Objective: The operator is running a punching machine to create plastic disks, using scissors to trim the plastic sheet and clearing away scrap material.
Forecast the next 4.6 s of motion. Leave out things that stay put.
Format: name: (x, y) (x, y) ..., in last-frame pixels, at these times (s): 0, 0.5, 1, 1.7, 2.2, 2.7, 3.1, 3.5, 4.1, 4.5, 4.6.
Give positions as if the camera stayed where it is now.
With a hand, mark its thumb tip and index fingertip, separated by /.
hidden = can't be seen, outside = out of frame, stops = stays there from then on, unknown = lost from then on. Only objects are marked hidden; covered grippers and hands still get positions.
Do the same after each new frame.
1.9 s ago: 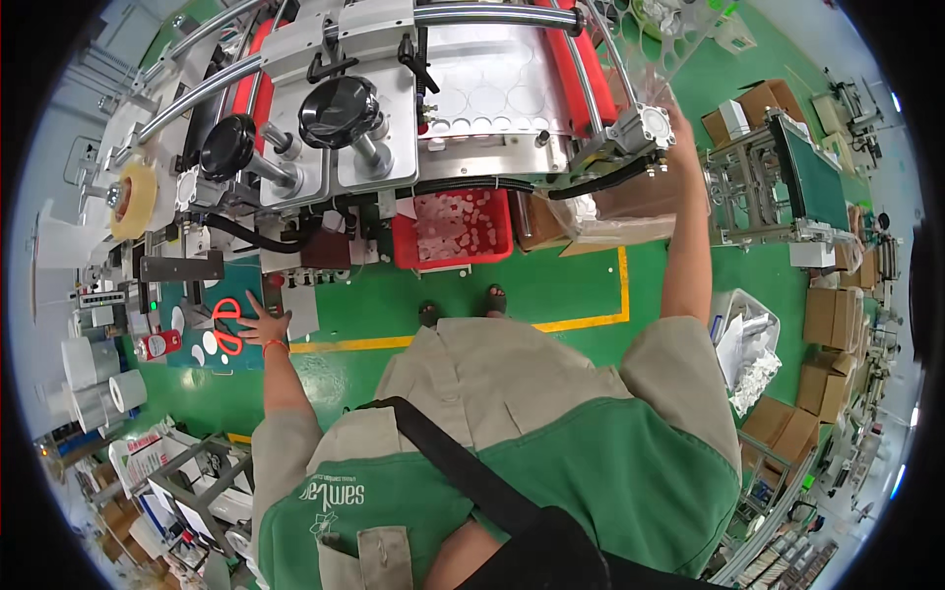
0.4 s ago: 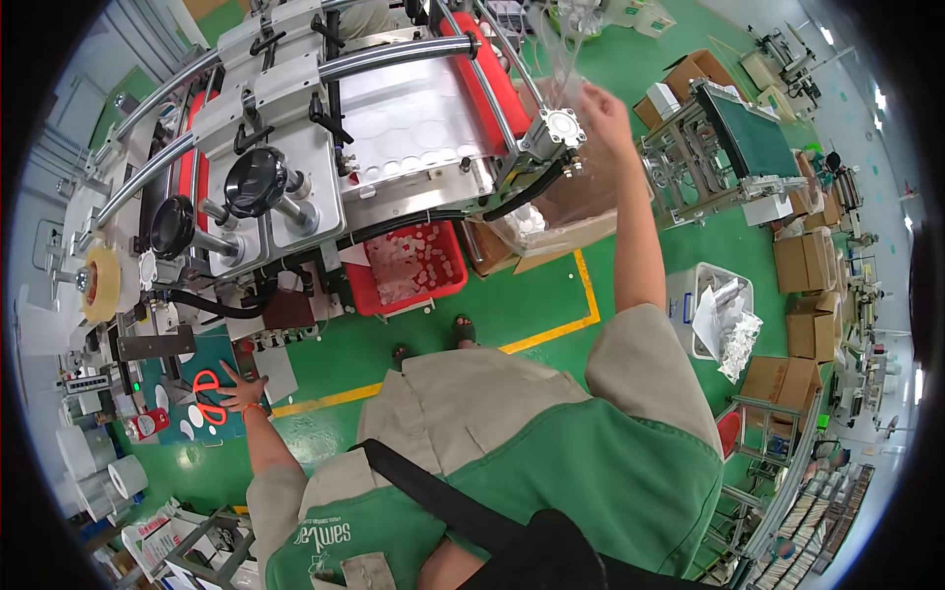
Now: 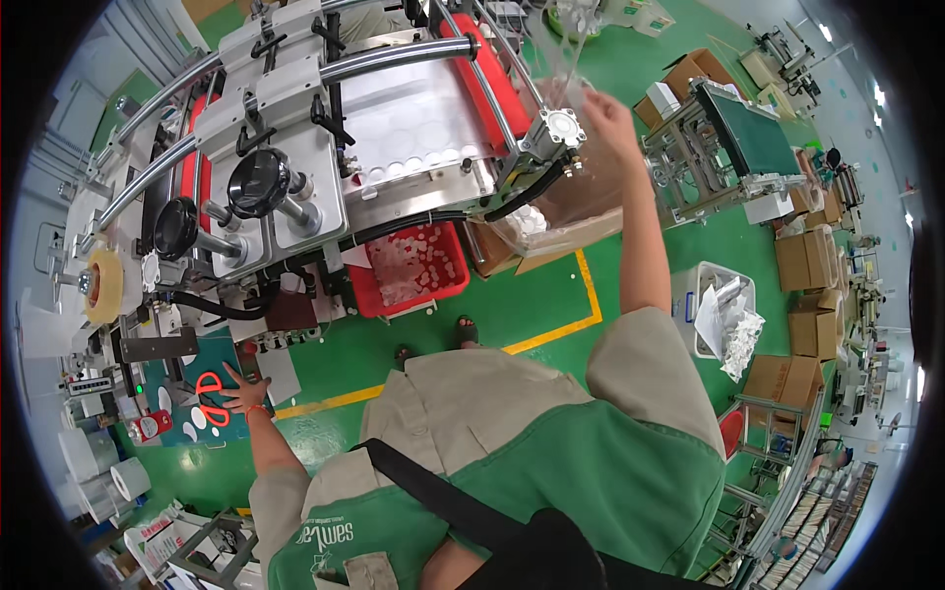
long steel ruler: (557, 63) (568, 54) (608, 57) (594, 154) (585, 131) (576, 109) (568, 92) (555, 93) hidden hidden hidden
right hand: (585, 106)/(583, 92) (582, 97)/(579, 86) (630, 81)/(625, 62) (608, 162)/(603, 150) (599, 145)/(594, 131) (575, 127)/(569, 113) (582, 116)/(580, 100) (576, 139)/(574, 124) (555, 132)/(551, 118) (556, 131)/(552, 118) (554, 141)/(550, 128)

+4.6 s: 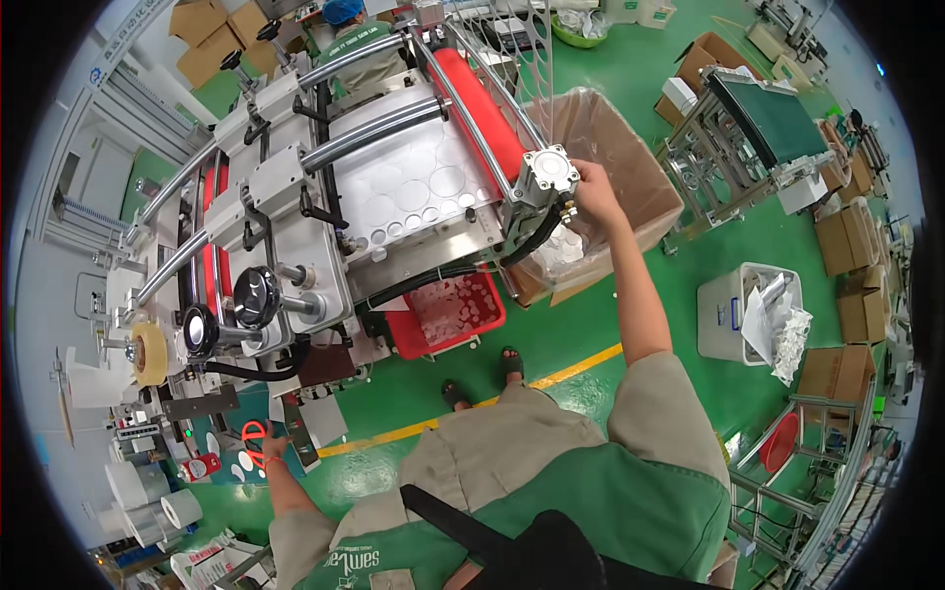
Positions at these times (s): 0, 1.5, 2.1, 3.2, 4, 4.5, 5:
long steel ruler: hidden hidden hidden (604, 136) (587, 144) (579, 149) (569, 167)
right hand: (557, 171)/(552, 157) (611, 143)/(606, 129) (597, 138)/(589, 126) (632, 190)/(628, 167) (575, 184)/(569, 175) (585, 165)/(576, 155) (579, 174)/(570, 170)

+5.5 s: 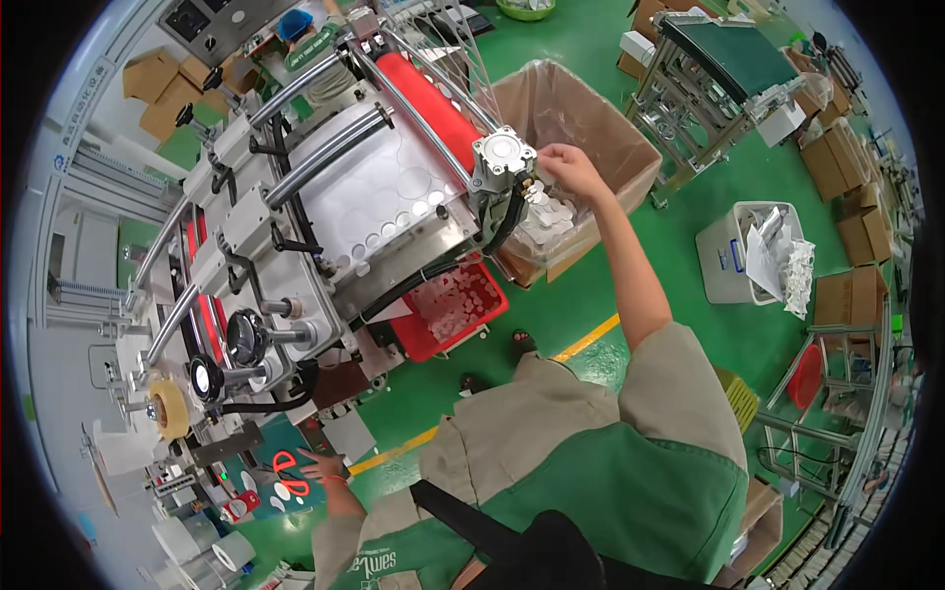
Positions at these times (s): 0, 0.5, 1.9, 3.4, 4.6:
long steel ruler: (511, 129) (500, 117) (479, 102) (496, 122) (498, 138)
left hand: (339, 456)/(295, 449) (359, 449)/(326, 450) (487, 393)/(481, 384) (506, 396)/(494, 389) (505, 398)/(495, 390)
right hand: (538, 159)/(535, 158) (528, 159)/(524, 157) (534, 159)/(532, 150) (528, 176)/(527, 175) (532, 190)/(532, 188)

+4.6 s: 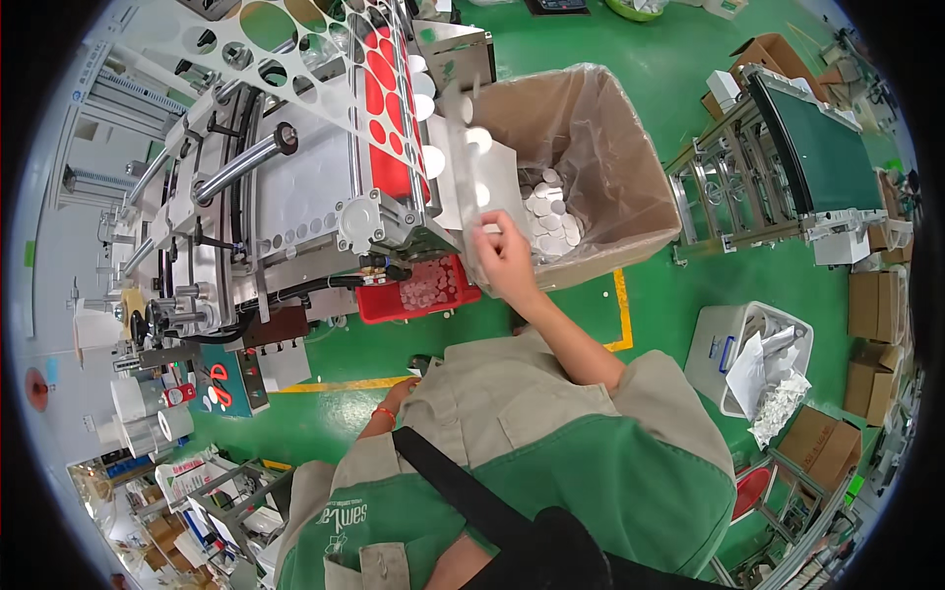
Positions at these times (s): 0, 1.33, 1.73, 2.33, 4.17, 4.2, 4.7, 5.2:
long steel ruler: (462, 159) (442, 158) (435, 118) (420, 105) (430, 91) (423, 100) (426, 106) (447, 88)
right hand: (475, 232)/(480, 228) (462, 217)/(467, 212) (450, 179)/(457, 174) (441, 157)/(450, 154) (438, 156)/(446, 150) (436, 161)/(444, 155) (433, 163)/(443, 153) (444, 144)/(455, 139)

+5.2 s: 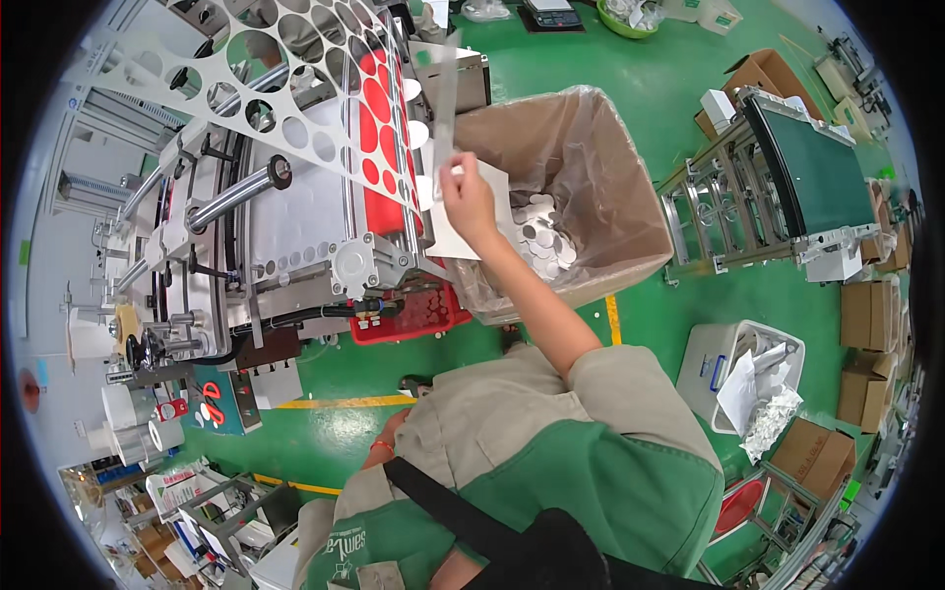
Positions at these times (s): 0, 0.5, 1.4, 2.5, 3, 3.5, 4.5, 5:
long steel ruler: (444, 115) (457, 100) (449, 104) (445, 100) (442, 101) (422, 130) (438, 100) (434, 128)

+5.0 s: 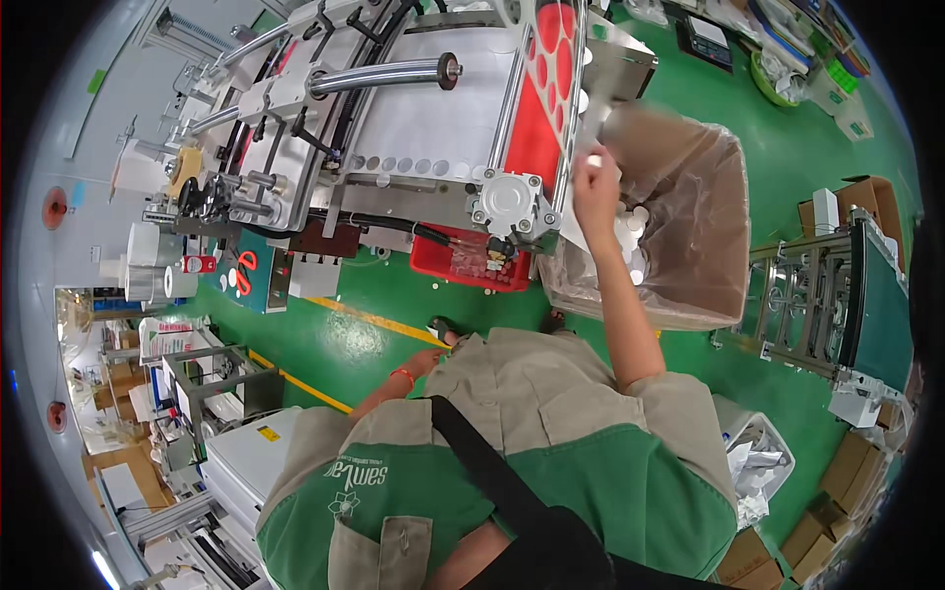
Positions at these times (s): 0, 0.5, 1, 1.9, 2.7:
long steel ruler: (595, 103) (586, 102) (609, 89) (623, 88) (621, 78)
right hand: (581, 157)/(588, 156) (577, 160)/(585, 158) (590, 150)/(596, 149) (601, 142)/(607, 142) (602, 143)/(608, 140)

